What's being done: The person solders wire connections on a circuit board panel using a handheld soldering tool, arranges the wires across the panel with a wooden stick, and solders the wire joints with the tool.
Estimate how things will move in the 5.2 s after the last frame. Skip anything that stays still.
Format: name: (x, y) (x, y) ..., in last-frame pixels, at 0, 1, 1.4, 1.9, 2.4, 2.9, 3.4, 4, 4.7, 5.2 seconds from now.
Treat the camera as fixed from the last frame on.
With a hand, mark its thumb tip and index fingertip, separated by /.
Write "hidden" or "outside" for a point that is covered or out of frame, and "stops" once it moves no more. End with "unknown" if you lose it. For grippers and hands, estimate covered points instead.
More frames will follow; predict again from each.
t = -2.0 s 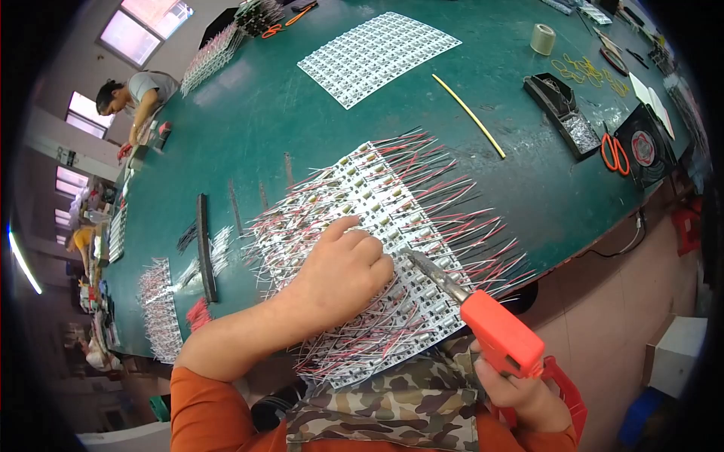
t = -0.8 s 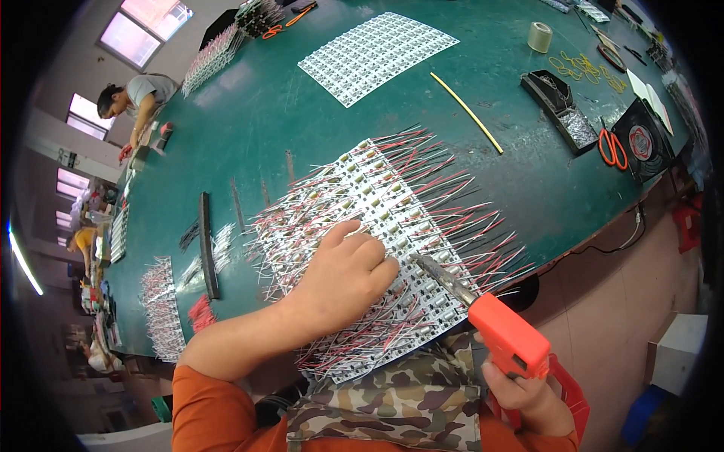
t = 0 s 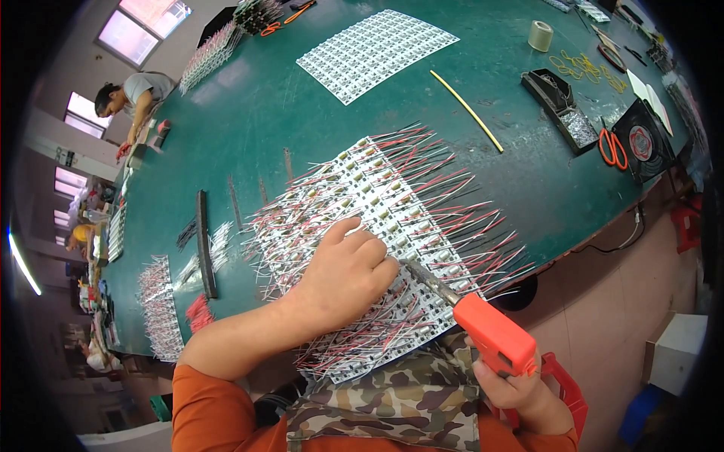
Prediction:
orange soldering gun: (490, 330) (504, 338) (495, 337) (491, 338) (493, 339) (506, 340) (507, 346) (497, 345) (512, 346) (549, 322)
left hand: (379, 275)/(386, 266) (381, 277)/(392, 267) (382, 280)/(395, 270) (383, 279)/(395, 269) (383, 279)/(395, 269) (382, 280)/(392, 271) (390, 287)/(395, 280) (392, 288)/(393, 284) (392, 289)/(392, 287) (355, 297)/(357, 293)
right hand: (475, 370)/(488, 332) (483, 379)/(490, 344) (477, 377)/(493, 336) (475, 376)/(491, 338) (476, 376)/(495, 337) (484, 380)/(500, 339) (487, 383)/(494, 349) (483, 382)/(499, 343) (489, 385)/(498, 361) (514, 364)/(525, 329)

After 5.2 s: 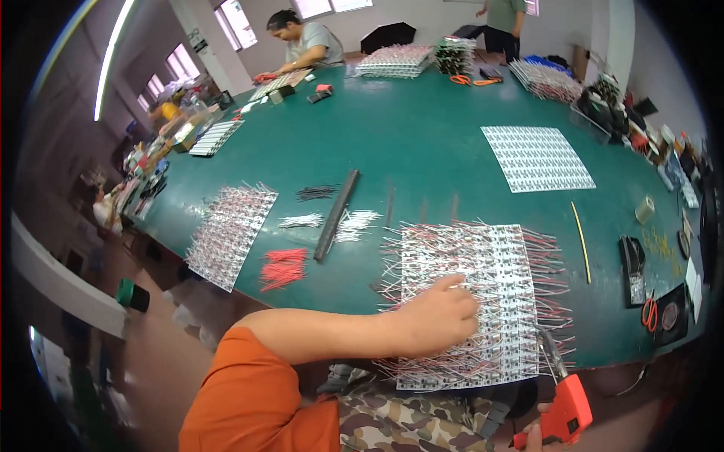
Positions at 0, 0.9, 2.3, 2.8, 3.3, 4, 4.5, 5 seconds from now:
orange soldering gun: (566, 405) (585, 396) (578, 418) (561, 419) (540, 424) (517, 422) stops
left hand: (462, 327)/(465, 325) (353, 224)/(353, 225) (442, 269)/(445, 265) (486, 321)/(495, 319) (486, 341)/(494, 336) (483, 342)/(486, 337) stops
right hand: (528, 428)/(547, 405) (550, 417)/(582, 387) (544, 435)/(568, 412) (530, 439)/(548, 416) (509, 444)/(524, 421) (487, 443)/(512, 422) (488, 440)/(517, 419) (488, 440)/(519, 417)

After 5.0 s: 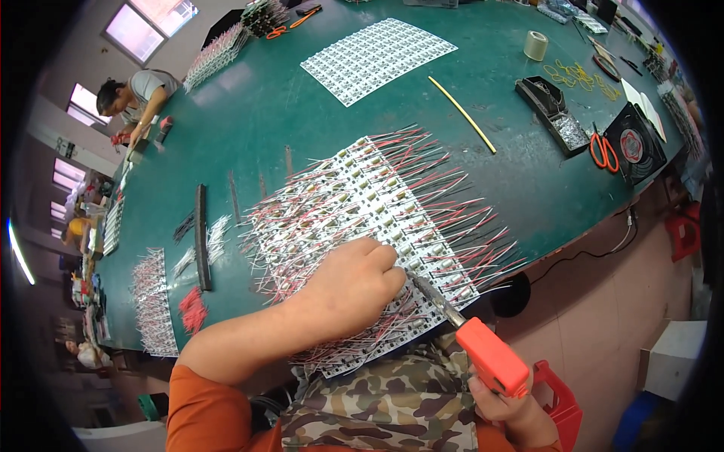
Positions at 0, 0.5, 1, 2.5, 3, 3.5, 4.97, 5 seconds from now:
orange soldering gun: (488, 353) (503, 351) (509, 352) (495, 359) (520, 355) (550, 329) (507, 353) (512, 355)
left hand: (385, 289)/(385, 284) (385, 288)/(385, 283) (379, 284)/(390, 274) (392, 297)/(401, 285) (392, 297)/(399, 288) (405, 290)/(401, 287) (394, 295)/(397, 289) (394, 295)/(397, 289)
right hand: (469, 385)/(488, 350) (478, 387)/(485, 360) (486, 384)/(490, 365) (476, 392)/(494, 356) (498, 388)/(498, 366) (518, 368)/(533, 336) (490, 386)/(490, 368) (491, 387)/(491, 370)

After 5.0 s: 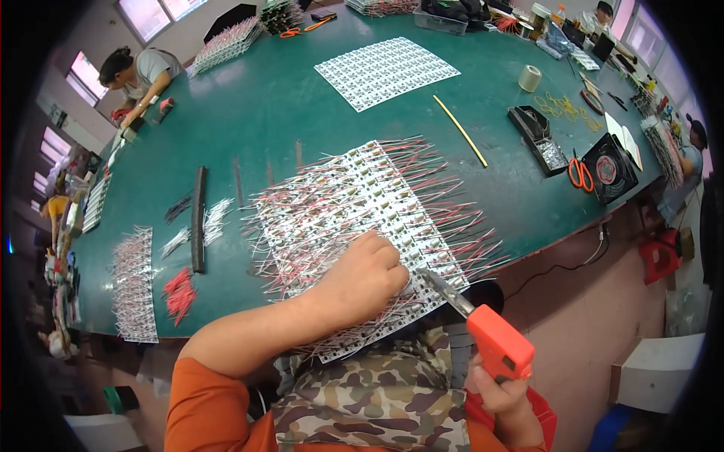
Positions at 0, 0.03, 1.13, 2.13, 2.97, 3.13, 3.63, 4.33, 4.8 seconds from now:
orange soldering gun: (496, 338) (500, 339) (471, 277) (515, 269) (519, 275) (529, 288) (527, 301) (490, 329) (501, 320)
white circuit board panel with red and white wires: (361, 246) (361, 246) (361, 246) (345, 228) stops
left hand: (394, 283)/(397, 277) (393, 283)/(396, 278) (282, 363)/(281, 355) (221, 219)/(220, 218) (213, 218)/(209, 217) (202, 213)/(198, 212) (350, 264)/(366, 252) (370, 271)/(381, 263) (372, 297)/(389, 289)
right hand: (480, 369)/(481, 351) (482, 370)/(483, 352) (463, 310)/(460, 269) (490, 307)/(494, 275) (494, 315)/(509, 267) (501, 326)/(513, 278) (511, 338)/(509, 296) (471, 366)/(473, 332) (479, 361)/(485, 325)

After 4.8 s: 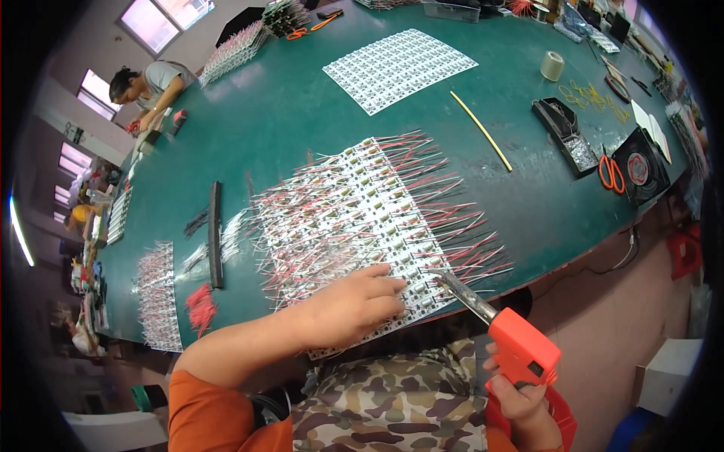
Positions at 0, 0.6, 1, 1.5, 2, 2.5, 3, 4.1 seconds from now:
orange soldering gun: (520, 342) (515, 351) (494, 356) (486, 355) (482, 354) (485, 353) (486, 350) (580, 335)
left hand: (387, 317)/(404, 310) (378, 295)/(394, 286) (379, 296)/(393, 285) (385, 295)/(391, 288) (381, 295)/(391, 286) (381, 296)/(393, 286) (382, 294)/(393, 286) (206, 263)/(208, 257)
right hand: (495, 384)/(503, 347) (489, 392)/(496, 355) (471, 389)/(482, 362) (466, 387)/(487, 349) (465, 386)/(486, 346) (466, 387)/(484, 348) (469, 384)/(485, 348) (552, 365)/(550, 327)

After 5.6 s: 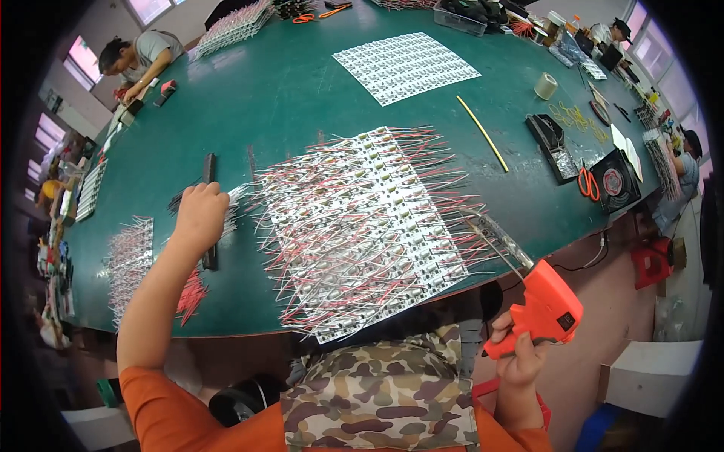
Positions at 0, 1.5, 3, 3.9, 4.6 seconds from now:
orange soldering gun: (545, 303) (555, 307) (489, 337) (502, 337) (488, 347)
left hand: (219, 206)/(221, 209) (221, 165)/(225, 162) (400, 284)/(401, 274) (400, 285)/(402, 277) (402, 289)/(402, 282)
right hand: (527, 334)/(516, 314) (530, 338)/(521, 319) (471, 370)/(487, 334) (482, 366)/(491, 349) (469, 378)/(490, 342)

